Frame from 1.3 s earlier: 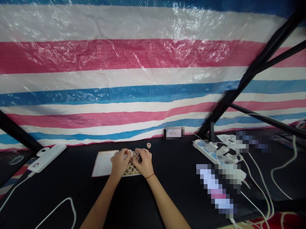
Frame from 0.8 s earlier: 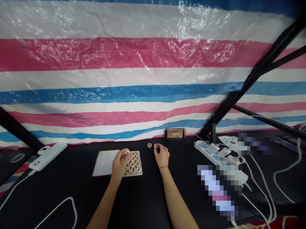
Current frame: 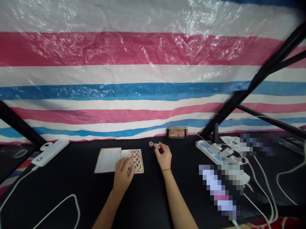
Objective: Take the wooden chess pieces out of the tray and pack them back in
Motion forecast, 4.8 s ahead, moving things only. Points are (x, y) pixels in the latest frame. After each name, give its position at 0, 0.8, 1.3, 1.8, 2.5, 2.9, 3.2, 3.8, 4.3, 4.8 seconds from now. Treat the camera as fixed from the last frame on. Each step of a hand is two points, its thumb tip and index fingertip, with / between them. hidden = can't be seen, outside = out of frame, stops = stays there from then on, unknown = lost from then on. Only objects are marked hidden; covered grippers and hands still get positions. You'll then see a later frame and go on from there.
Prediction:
round wooden chess piece: hidden hidden hidden hidden hidden hidden (139, 152) (161, 145) (160, 146) hidden
round wooden chess piece: hidden hidden hidden hidden hidden hidden (134, 152) (129, 158) (135, 161) (151, 146)
left hand: (132, 164)/(134, 157) (126, 164)/(128, 159) (125, 163)/(127, 159) (126, 164)/(128, 160) (133, 150)/(130, 155) (134, 151)/(133, 152) (135, 151)/(134, 150) (131, 160)/(130, 154) (134, 163)/(134, 157) (135, 162)/(134, 156)
right hand: (157, 147)/(157, 144) (156, 147)/(155, 145) (155, 146)/(155, 144) (155, 147)/(155, 143) (141, 152)/(141, 149) (142, 152)/(141, 149) (139, 154)/(139, 149) (162, 148)/(162, 146) (135, 161)/(136, 156) (152, 149)/(152, 147)

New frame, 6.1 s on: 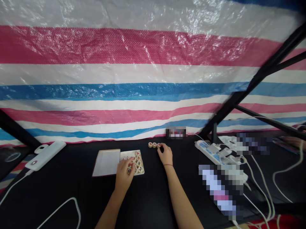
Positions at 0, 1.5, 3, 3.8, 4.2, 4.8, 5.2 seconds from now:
round wooden chess piece: hidden hidden (150, 151) (163, 146) (162, 146) (162, 146) hidden
round wooden chess piece: hidden hidden (131, 159) (133, 159) (136, 161) (167, 147) (163, 145)
left hand: (133, 164)/(134, 159) (137, 151)/(136, 154) (133, 160)/(132, 154) (134, 161)/(133, 155) (135, 163)/(136, 158) (137, 163)/(137, 157) (134, 162)/(136, 157)
right hand: (159, 147)/(159, 146) (141, 155)/(139, 156) (151, 156)/(150, 150) (165, 151)/(163, 146) (140, 161)/(140, 156) (167, 145)/(167, 144) (163, 146)/(162, 144)

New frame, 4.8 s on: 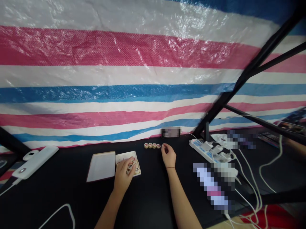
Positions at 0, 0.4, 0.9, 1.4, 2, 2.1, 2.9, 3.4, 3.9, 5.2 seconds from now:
round wooden chess piece: hidden hidden hidden hidden hidden hidden (133, 161) (147, 155) (147, 152) hidden
left hand: (134, 164)/(133, 158) (130, 164)/(132, 158) (131, 164)/(133, 159) (125, 156)/(125, 158) (119, 161)/(120, 162) (119, 162)/(121, 162) (131, 159)/(130, 158) (117, 163)/(117, 163) (118, 162)/(118, 163) (116, 163)/(117, 160)
right hand: (163, 145)/(163, 144) (159, 146)/(158, 144) (159, 147)/(159, 145) (145, 154)/(143, 153) (138, 158)/(137, 159) (139, 158)/(137, 159) (134, 163)/(132, 161) (149, 157)/(148, 156) (149, 155)/(147, 152) (148, 152)/(147, 150)

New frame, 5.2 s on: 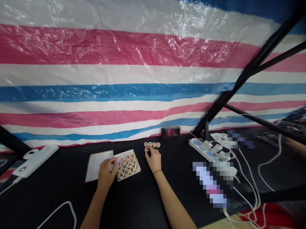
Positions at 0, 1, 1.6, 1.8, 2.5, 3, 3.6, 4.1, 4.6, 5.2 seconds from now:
round wooden chess piece: hidden (130, 161) (154, 152) (152, 151) (152, 151) hidden hidden hidden hidden hidden
round wooden chess piece: hidden (126, 156) (122, 157) (125, 158) (155, 153) (151, 150) stops
round wooden chess piece: hidden hidden hidden hidden hidden hidden hidden hidden (143, 156) (156, 151)
left hand: (116, 162)/(117, 159) (127, 157)/(127, 157) (127, 159)/(123, 153) (129, 161)/(126, 155) (133, 167)/(135, 161) (129, 166)/(132, 162) (127, 156)/(126, 157) (130, 157)/(129, 158) unknown
right hand: (148, 151)/(147, 149) (132, 165)/(132, 158) (155, 153)/(154, 150) (153, 153)/(152, 151) (154, 154)/(154, 150) (152, 153)/(152, 150) (142, 158)/(142, 156) (140, 160)/(139, 161) (145, 159)/(144, 155) (153, 154)/(153, 152)

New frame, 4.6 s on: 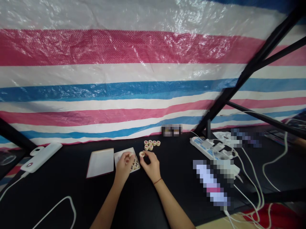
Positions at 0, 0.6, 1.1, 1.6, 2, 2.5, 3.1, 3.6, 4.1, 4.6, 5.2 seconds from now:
round wooden chess piece: (142, 154) (155, 149) (155, 149) hidden hidden hidden hidden hidden hidden hidden hidden
round wooden chess piece: hidden (132, 164) (143, 157) (156, 148) stops
round wooden chess piece: hidden hidden hidden hidden hidden hidden (137, 161) (161, 151) (159, 148) (159, 149) hidden
round wooden chess piece: hidden hidden hidden hidden hidden hidden hidden (124, 158) (130, 161) (140, 159) (160, 148)
right hand: (144, 157)/(144, 153) (153, 152)/(152, 150) (144, 160)/(144, 155) (156, 151)/(157, 146) (156, 149)/(156, 146) (137, 159)/(136, 158) (136, 164)/(136, 159) (160, 152)/(161, 149) (159, 149)/(159, 150) (143, 160)/(143, 156) (161, 151)/(161, 147)

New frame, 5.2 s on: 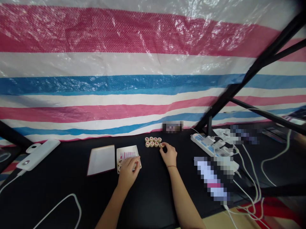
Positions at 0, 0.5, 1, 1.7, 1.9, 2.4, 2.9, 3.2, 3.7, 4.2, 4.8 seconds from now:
round wooden chess piece: hidden hidden hidden hidden hidden (130, 157) (146, 152) (148, 152) (147, 152) hidden hidden
round wooden chess piece: hidden hidden hidden hidden hidden hidden (129, 158) (131, 159) (135, 163) (148, 150) (147, 149)
left hand: (138, 162)/(140, 158) (137, 162)/(140, 159) (128, 156)/(130, 153) (120, 161)/(121, 159) (122, 163)/(123, 160) (128, 159)/(128, 156) (131, 160)/(129, 157) (131, 162)/(130, 156) (134, 165)/(133, 161) (131, 163)/(131, 157) (121, 158)/(123, 154)
right hand: (163, 148)/(162, 144) (161, 147)/(162, 144) (161, 146)/(161, 143) (138, 152)/(138, 159) (138, 153)/(138, 159) (133, 162)/(131, 156) (145, 155)/(145, 151) (145, 154)/(146, 150) (136, 163)/(135, 158) (149, 153)/(148, 150) (137, 163)/(138, 153)

